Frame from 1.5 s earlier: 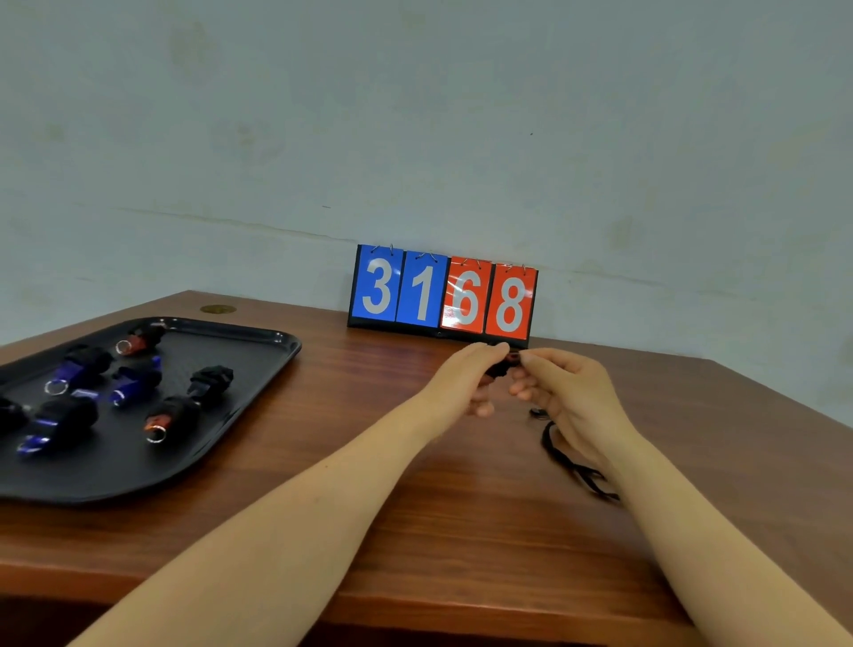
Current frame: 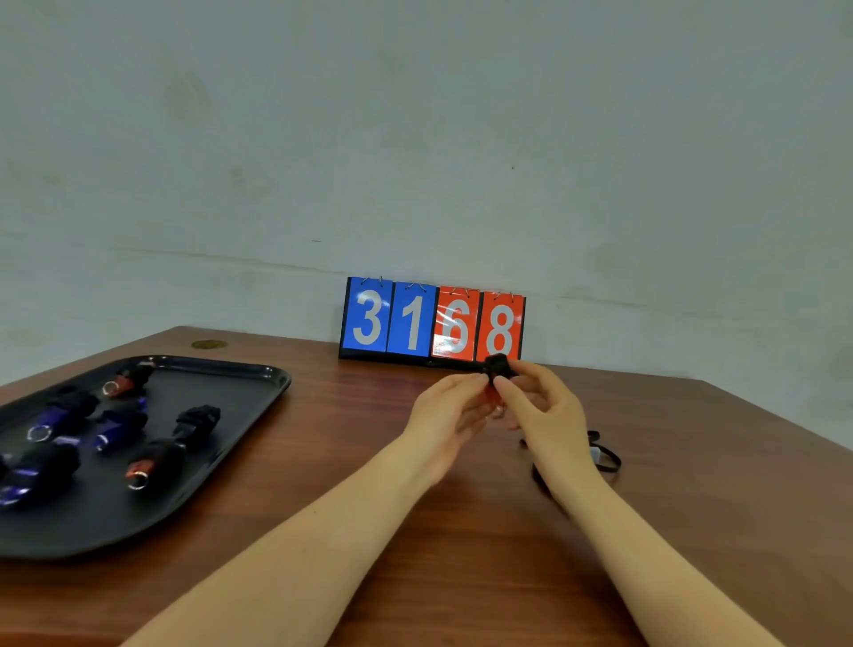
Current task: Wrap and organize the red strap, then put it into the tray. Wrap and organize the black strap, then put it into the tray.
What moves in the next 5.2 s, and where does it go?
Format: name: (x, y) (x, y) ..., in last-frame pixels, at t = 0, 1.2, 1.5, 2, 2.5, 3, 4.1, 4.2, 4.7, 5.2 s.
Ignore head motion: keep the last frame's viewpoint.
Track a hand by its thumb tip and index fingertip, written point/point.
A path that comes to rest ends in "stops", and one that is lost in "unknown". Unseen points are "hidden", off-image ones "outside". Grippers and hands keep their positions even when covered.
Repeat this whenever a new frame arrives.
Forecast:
red whistle with black strap: (496, 375) (218, 365) (177, 368) (174, 385) stops
silver whistle with black strap: (592, 455) (592, 455) (592, 455) (592, 455) (592, 455) (592, 455) (562, 451) (550, 444) (501, 428) (531, 439)
left hand: (486, 377)/(492, 374) (15, 360)/(30, 369) outside/(24, 401) outside/(22, 403) outside/(16, 360) (420, 418)/(435, 414) (495, 405)/(508, 405) (484, 399)/(495, 396) (493, 396)/(485, 388) (458, 381)/(473, 388)
right hand: (498, 377)/(507, 354) (203, 362)/(227, 348) (160, 370)/(185, 354) (168, 383)/(179, 379) (229, 336)/(244, 335) (484, 448)/(469, 444) (539, 436)/(549, 449) (536, 405)/(545, 435) (547, 397)/(534, 407) (599, 391)/(586, 404)

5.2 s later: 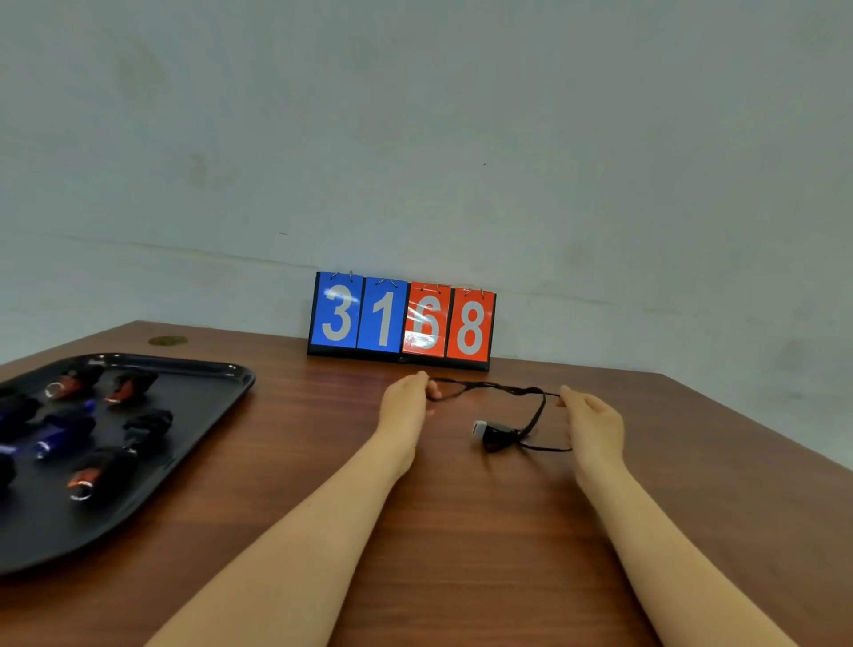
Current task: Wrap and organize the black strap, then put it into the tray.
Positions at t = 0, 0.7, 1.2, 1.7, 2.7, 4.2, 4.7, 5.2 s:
silver whistle with black strap: (497, 435) (549, 464) (517, 400) (484, 395) (463, 414) (484, 417) (510, 409) (487, 373)
left hand: (426, 380)/(440, 386) (426, 390)/(424, 383) (455, 378)/(469, 376) (470, 382)/(475, 382) (460, 404)/(464, 394) (477, 408)/(487, 395) (495, 407)/(507, 399) (472, 376)/(476, 363)
right hand: (562, 389)/(550, 400) (523, 431)/(538, 428) (520, 401)/(507, 379) (495, 399)/(489, 395) (537, 391)/(524, 403) (507, 393)/(498, 395) (512, 385)/(501, 393) (482, 413)/(469, 421)

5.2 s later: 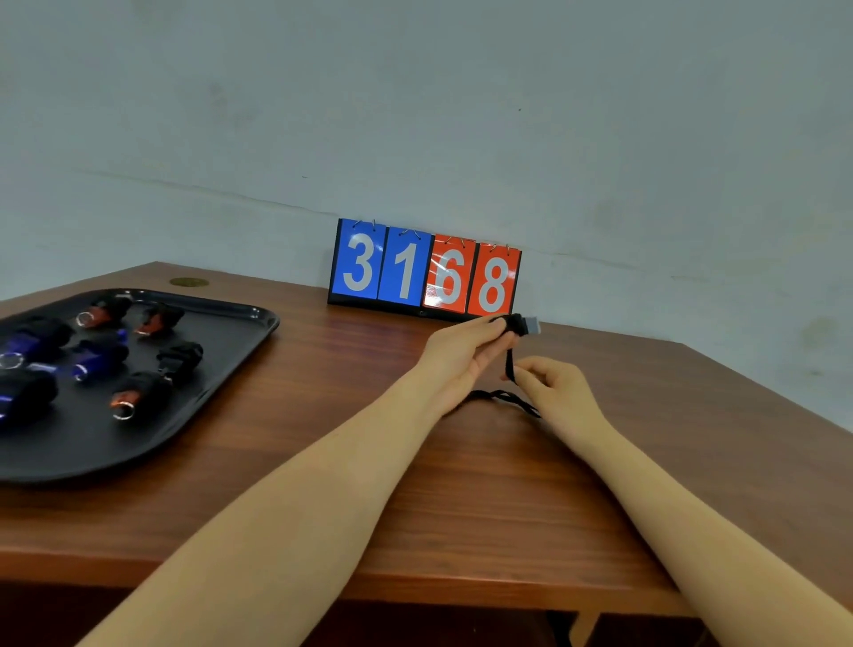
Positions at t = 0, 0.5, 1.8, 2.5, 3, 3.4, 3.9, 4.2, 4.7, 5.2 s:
silver whistle with black strap: (517, 326) (470, 325) (493, 344) (537, 368) (524, 332) (491, 344) (515, 383) (531, 370) (529, 368) (520, 326)
left hand: (504, 326)/(508, 313) (460, 319)/(457, 317) (476, 334)/(478, 318) (520, 359)/(530, 345) (507, 332)/(513, 318) (478, 330)/(480, 315) (503, 368)/(513, 358) (512, 363)/(524, 350) (513, 358)/(525, 349) (504, 327)/(511, 316)
right hand: (511, 365)/(497, 372) (488, 381)/(476, 368) (501, 374)/(485, 385) (563, 335)/(548, 351) (514, 356)/(496, 363) (516, 359)/(497, 374) (530, 349)/(523, 359) (547, 337)/(536, 351) (559, 334)/(555, 355) (537, 345)/(523, 369)

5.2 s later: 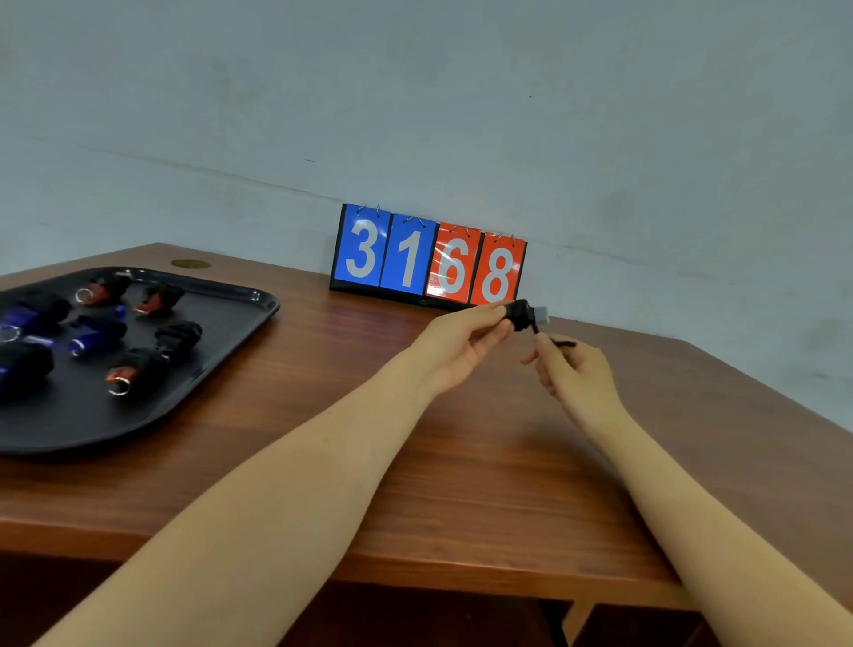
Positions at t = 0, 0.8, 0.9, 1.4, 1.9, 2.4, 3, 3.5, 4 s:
silver whistle with black strap: (524, 315) (537, 345) (538, 338) (540, 328) (529, 334) (517, 336) (537, 333) (520, 332) (517, 339)
left hand: (507, 315)/(514, 304) (520, 336)/(530, 328) (521, 333)/(533, 323) (543, 333)/(542, 311) (522, 319)/(540, 317) (523, 320)/(526, 334) (536, 319)/(546, 323) (518, 312)/(520, 322) (511, 314)/(517, 340)
right hand: (540, 335)/(525, 359) (554, 329)/(542, 338) (553, 327)/(541, 328) (561, 322)/(548, 314) (547, 327)/(535, 325) (536, 341)/(528, 339) (563, 323)/(562, 326) (536, 330)/(537, 327) (529, 336)/(525, 325)

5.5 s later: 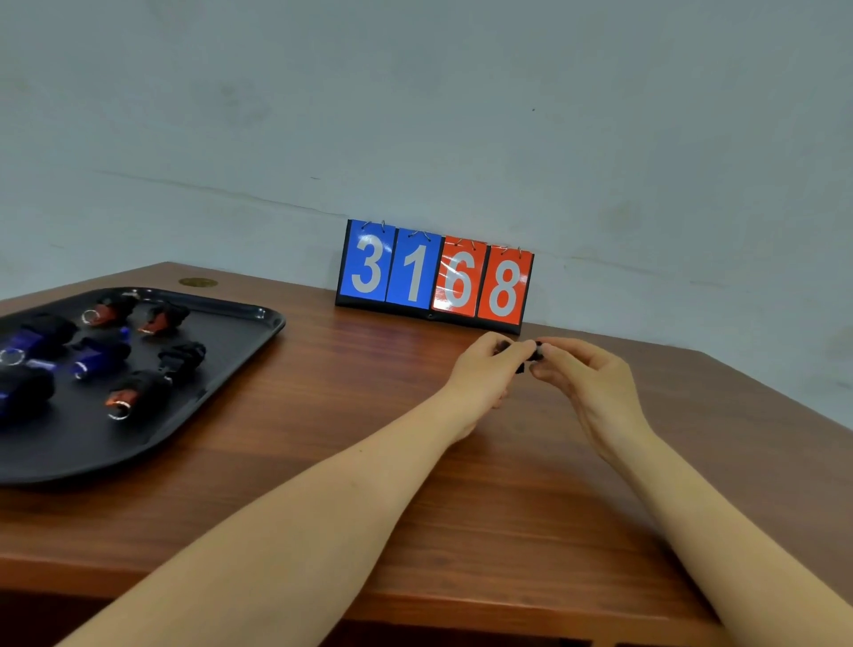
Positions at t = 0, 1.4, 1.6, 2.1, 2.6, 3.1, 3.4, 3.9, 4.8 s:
silver whistle with black strap: (529, 354) (533, 357) (531, 353) (529, 355) (532, 348) (524, 340) (532, 346) (554, 370) (277, 366)
left hand: (531, 340)/(528, 352) (532, 341)/(533, 359) (530, 339)/(532, 354) (535, 333)/(539, 364) (525, 326)/(536, 350) (520, 325)/(541, 348) (519, 327)/(543, 358) (493, 344)/(492, 347) (162, 309)/(182, 316)
right hand: (542, 347)/(535, 335) (542, 353)/(534, 339) (546, 350)/(533, 346) (550, 346)/(532, 347) (546, 343)/(534, 331) (539, 345)/(524, 337) (542, 344)/(538, 322) (548, 352)/(543, 335) (295, 355)/(305, 342)

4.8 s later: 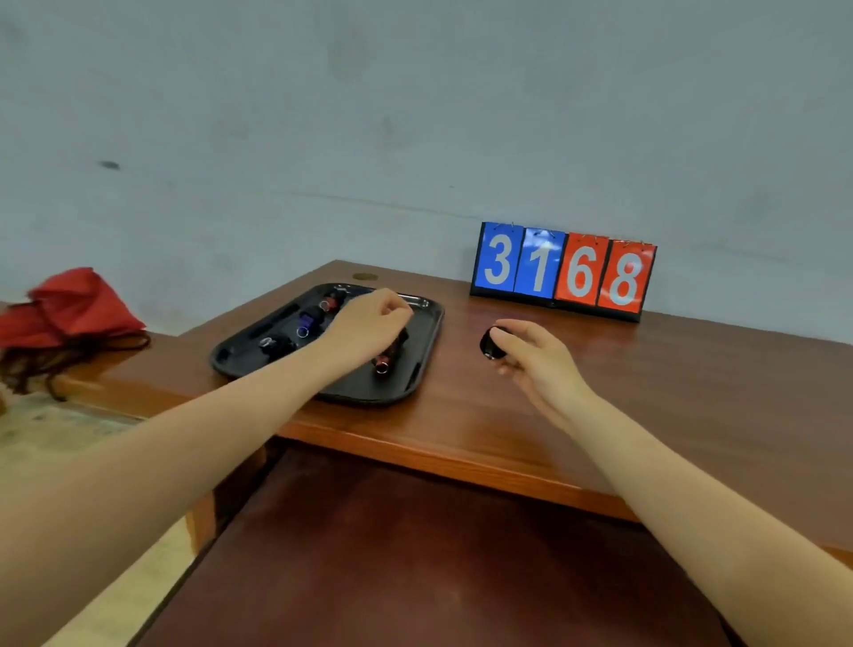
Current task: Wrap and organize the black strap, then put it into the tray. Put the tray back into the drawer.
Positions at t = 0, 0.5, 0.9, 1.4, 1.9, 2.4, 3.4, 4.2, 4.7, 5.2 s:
red whistle with black strap: (366, 308) (366, 308) (366, 308) (366, 308) (366, 308) (344, 327) (357, 350) (353, 389) (347, 424) (355, 470)
silver whistle with black strap: (493, 344) (428, 325) (395, 305) (389, 311) (389, 311) (363, 317) (354, 337) (349, 373) (336, 411) (341, 462)
black plastic tray: (333, 343) (333, 343) (333, 343) (333, 343) (336, 344) (374, 371) (411, 376) (420, 429) (423, 496) (451, 589)
dark whistle with wrapped black strap: (276, 347) (276, 347) (286, 333) (288, 354) (287, 354) (383, 396) (494, 399) (537, 461) (567, 540) outside
left hand: (411, 306)/(416, 310) (280, 304)/(294, 312) (276, 319)/(279, 312) (295, 327)/(294, 324) (232, 346)/(248, 360) (325, 400)/(281, 417) (280, 345)/(280, 360) (255, 384)/(235, 415) (223, 436)/(211, 472) (188, 528)/(154, 598)
right hand: (495, 337)/(494, 328) (429, 320)/(438, 311) (389, 301)/(404, 295) (420, 310)/(429, 304) (423, 381)/(434, 386) (483, 399)/(497, 413) (535, 384)/(538, 391) (585, 444)/(597, 468) (626, 516)/(604, 513) (716, 628)/(691, 599)

